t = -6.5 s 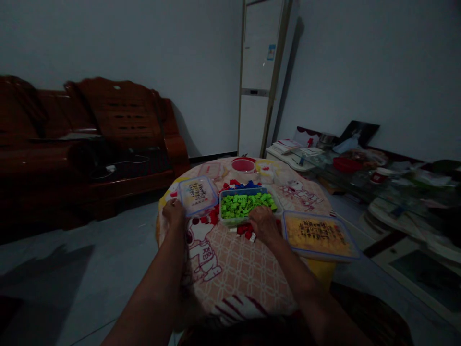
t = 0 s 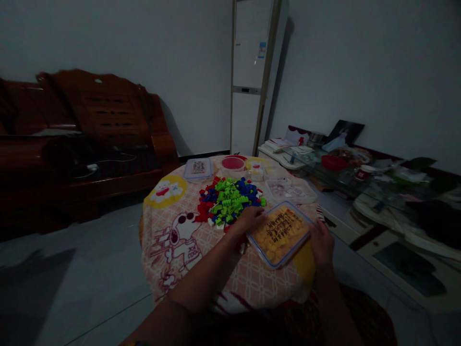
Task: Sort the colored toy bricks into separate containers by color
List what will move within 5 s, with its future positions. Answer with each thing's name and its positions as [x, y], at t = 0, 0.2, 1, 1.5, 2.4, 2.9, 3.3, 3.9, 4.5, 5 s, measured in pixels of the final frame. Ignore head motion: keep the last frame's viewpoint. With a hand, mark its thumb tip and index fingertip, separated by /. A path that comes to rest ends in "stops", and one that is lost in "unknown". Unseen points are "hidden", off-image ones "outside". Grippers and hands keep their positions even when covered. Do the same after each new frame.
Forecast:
clear lid with blue rim and black writing: [280, 232] [280, 232] [280, 232] [280, 232] [280, 231] [281, 224] [274, 212] [262, 189] [196, 166] [198, 168]
left hand: [265, 216]/[263, 218] [241, 199]/[241, 192] [243, 197]/[242, 193] [226, 195]/[229, 191] [268, 210]/[263, 216] [271, 201]/[266, 203] [266, 202]/[268, 202] [237, 198]/[237, 189] [186, 171]/[182, 167] [199, 166]/[192, 160]
right hand: [310, 225]/[315, 219] [314, 240]/[318, 236] [305, 243]/[308, 236] [295, 250]/[296, 252] unknown

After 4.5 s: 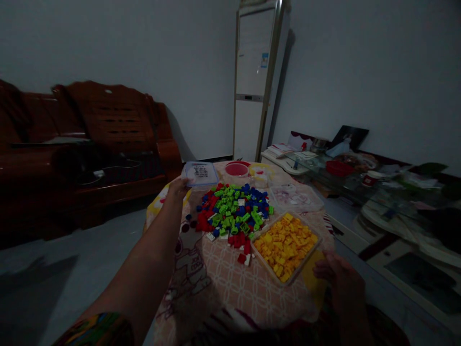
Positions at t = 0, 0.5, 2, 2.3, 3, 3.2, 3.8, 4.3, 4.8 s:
clear plastic container with white sticker: [286, 247] [286, 247] [257, 215] [244, 203] [238, 195] [239, 196] [236, 192] [239, 198] [241, 199]
bunch of yellow toy bricks: [286, 246] [286, 246] [257, 217] [243, 206] [237, 200] [236, 200] [236, 198] [237, 202] [233, 198]
left hand: [191, 179]/[187, 174] [203, 173]/[197, 167] [247, 219]/[246, 217] [240, 212]/[240, 210] unknown
right hand: [327, 255]/[324, 255] [316, 255]/[316, 255] [277, 207]/[279, 195] [260, 184]/[259, 179] [239, 173]/[236, 174] [238, 174]/[236, 175] [234, 173]/[230, 172] [231, 175]/[228, 174] [245, 172]/[247, 178]

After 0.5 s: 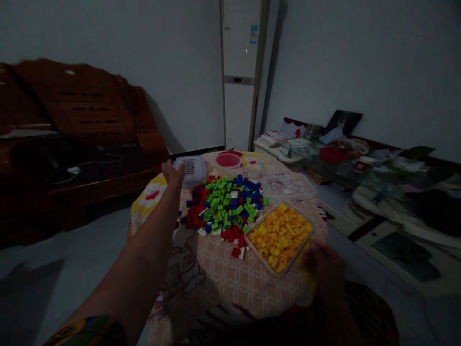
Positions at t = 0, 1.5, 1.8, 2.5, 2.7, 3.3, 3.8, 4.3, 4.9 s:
clear plastic container with white sticker: [279, 236] [250, 208] [236, 196] [230, 188] [231, 189] [228, 185] [231, 191] [233, 192] [268, 230]
bunch of yellow toy bricks: [279, 235] [251, 209] [235, 199] [229, 193] [228, 193] [228, 191] [229, 195] [225, 191] [229, 193]
left hand: [190, 166]/[183, 160] [240, 213]/[239, 210] [232, 206]/[232, 203] unknown
right hand: [311, 244]/[311, 243] [271, 200]/[273, 186] [252, 176]/[251, 170] [230, 164]/[227, 166] [228, 165]/[226, 166] [223, 164]/[220, 163] [221, 167]/[218, 166] [235, 163]/[238, 169] [298, 227]/[298, 221]

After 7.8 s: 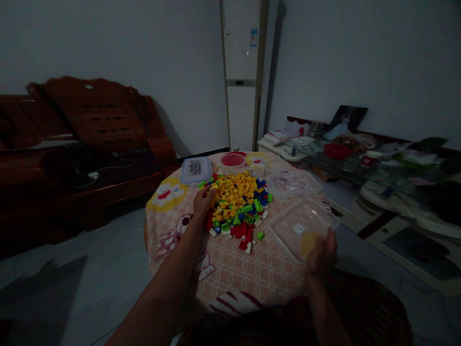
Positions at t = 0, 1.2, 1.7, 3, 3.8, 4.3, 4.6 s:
left hand: [213, 189]/[212, 187] [234, 183]/[235, 180] [249, 184]/[244, 186] [248, 201]/[254, 191] [204, 189]/[199, 191] [229, 178]/[225, 173] [226, 177]/[224, 168]

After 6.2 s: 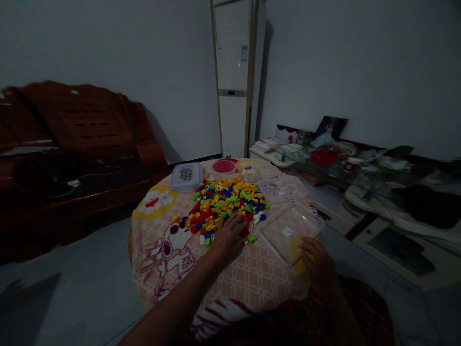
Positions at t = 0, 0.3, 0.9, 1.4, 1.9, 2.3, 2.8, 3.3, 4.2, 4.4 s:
clear plastic container with white sticker: [291, 231] [298, 228] [306, 214] stops
left hand: [244, 238]/[248, 224] [249, 236]/[254, 221] [273, 233]/[280, 221] [273, 233]/[281, 226] [272, 234]/[280, 226] [272, 234]/[279, 227] [271, 234]/[278, 227] [273, 238]/[279, 232] stops
right hand: [304, 253]/[299, 248] [312, 248]/[305, 244] [311, 228]/[304, 225] [294, 198]/[288, 196] [267, 200]/[269, 205] [273, 196]/[274, 198] [277, 197]/[278, 196] [266, 180]/[266, 177] [273, 178]/[274, 180] [274, 177]/[276, 179]

